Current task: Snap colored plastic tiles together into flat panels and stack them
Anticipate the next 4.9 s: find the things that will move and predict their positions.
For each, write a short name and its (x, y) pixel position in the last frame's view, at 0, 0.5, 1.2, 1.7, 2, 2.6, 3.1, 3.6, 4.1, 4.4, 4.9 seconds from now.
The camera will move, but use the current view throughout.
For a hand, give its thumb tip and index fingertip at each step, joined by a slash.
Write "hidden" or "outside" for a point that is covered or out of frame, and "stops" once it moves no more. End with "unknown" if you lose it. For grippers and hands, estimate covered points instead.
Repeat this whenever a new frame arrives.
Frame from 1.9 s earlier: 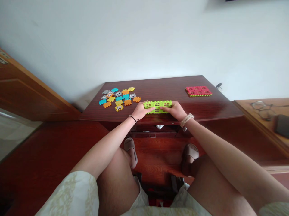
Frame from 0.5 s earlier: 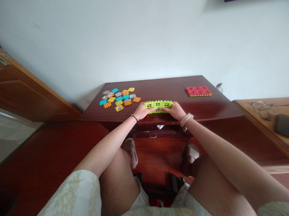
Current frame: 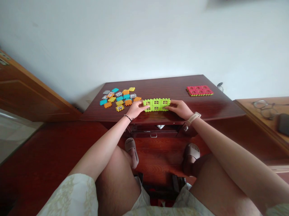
left hand: (150, 106)/(148, 106) (149, 106)/(146, 107) (149, 106)/(145, 107) (153, 108)/(151, 108) (157, 108)/(155, 106) (160, 108)/(157, 105) (160, 108)/(157, 106) (158, 108)/(156, 105) (157, 103)/(155, 102) (157, 103)/(156, 102) (156, 106)/(153, 103)
right hand: (164, 108)/(165, 108) (166, 105)/(171, 107) (167, 104)/(170, 108) (166, 105)/(169, 108) (165, 106)/(167, 108) (166, 106)/(167, 108) (166, 106)/(167, 108) (165, 106)/(166, 107) (165, 101)/(165, 101) (165, 101)/(165, 101) (168, 107)/(171, 105)

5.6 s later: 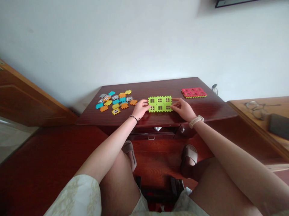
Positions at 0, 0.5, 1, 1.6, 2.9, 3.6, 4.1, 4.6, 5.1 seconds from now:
lime green window-tile panel: (160, 104) (181, 91) (194, 89) (195, 91) stops
left hand: (152, 106)/(149, 102) (170, 95)/(171, 92) (182, 92)/(184, 89) (187, 96)/(186, 92) (186, 98)/(186, 95) (186, 97)/(186, 93) (175, 98)/(175, 93) (149, 110)/(148, 106) (150, 112)/(147, 106)
right hand: (170, 107)/(171, 101) (192, 93)/(192, 89) (203, 91)/(205, 86) (201, 95)/(203, 89) (201, 96)/(203, 91) (200, 96)/(203, 91) (202, 94)/(206, 88) (180, 101)/(179, 95) (161, 112)/(161, 106)

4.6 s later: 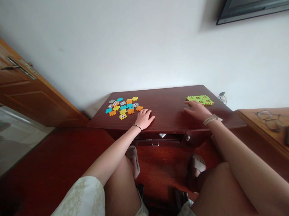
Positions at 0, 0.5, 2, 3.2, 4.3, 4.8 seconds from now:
orange plastic tile: (131, 111) (131, 111) (131, 111) (135, 112) (153, 114) (151, 118)
left hand: (153, 116)/(153, 112) (154, 118)/(152, 113) (125, 114)/(125, 112) (136, 115)/(138, 107) (154, 117)/(156, 109) (151, 115)/(149, 116)
right hand: (184, 109)/(184, 103) (165, 118)/(165, 112) stops

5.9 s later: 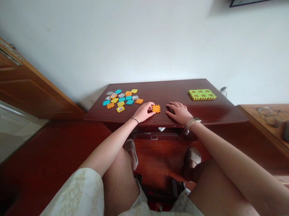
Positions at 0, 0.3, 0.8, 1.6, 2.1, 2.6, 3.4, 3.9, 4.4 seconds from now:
orange plastic tile: (156, 109) (155, 108) (156, 108) (156, 108) (156, 109) (157, 109) (165, 109) (162, 106) (162, 106)
orange plastic tile: (139, 101) (139, 101) (139, 101) (139, 101) (139, 101) (139, 101) (139, 101) (140, 101) (145, 107)
left hand: (154, 113)/(155, 106) (153, 112)/(154, 105) (154, 112)/(154, 105) (154, 112)/(155, 106) (154, 113)/(155, 106) (155, 114)/(156, 105) (146, 108)/(146, 102) (143, 106)/(142, 102) (145, 109)/(146, 104)
right hand: (166, 112)/(166, 106) (166, 112)/(166, 106) (166, 111)/(166, 106) (167, 111)/(167, 106) (165, 112)/(166, 104) (158, 111)/(156, 105) (167, 111)/(165, 104) (164, 109)/(162, 102) (164, 109)/(161, 102)

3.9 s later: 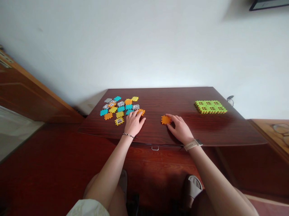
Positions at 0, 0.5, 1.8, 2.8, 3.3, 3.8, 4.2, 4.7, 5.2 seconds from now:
orange plastic tile: (141, 112) (147, 119) (149, 121) (155, 124) stops
left hand: (144, 118)/(143, 113) (147, 122)/(148, 117) (147, 125)/(151, 114) (153, 128)/(157, 120) (153, 127)/(157, 122) (153, 127)/(157, 123) stops

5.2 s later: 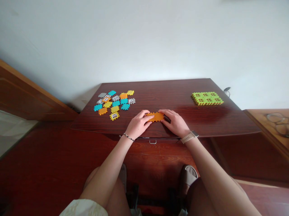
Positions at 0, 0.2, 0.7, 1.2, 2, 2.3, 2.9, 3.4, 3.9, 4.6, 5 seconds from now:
orange plastic tile: (103, 111) (103, 111) (103, 111) (103, 111) (103, 111) (103, 111) (104, 111) (105, 111) (107, 111) (106, 110) (121, 109)
left hand: (150, 121)/(154, 117) (150, 121)/(154, 117) (151, 121)/(155, 117) (151, 121)/(155, 118) (153, 121)/(156, 120) (154, 121)/(157, 119) (118, 111)/(115, 104) (108, 112)/(103, 107) (109, 112)/(107, 107) (110, 111)/(107, 107) (125, 110)/(123, 103)

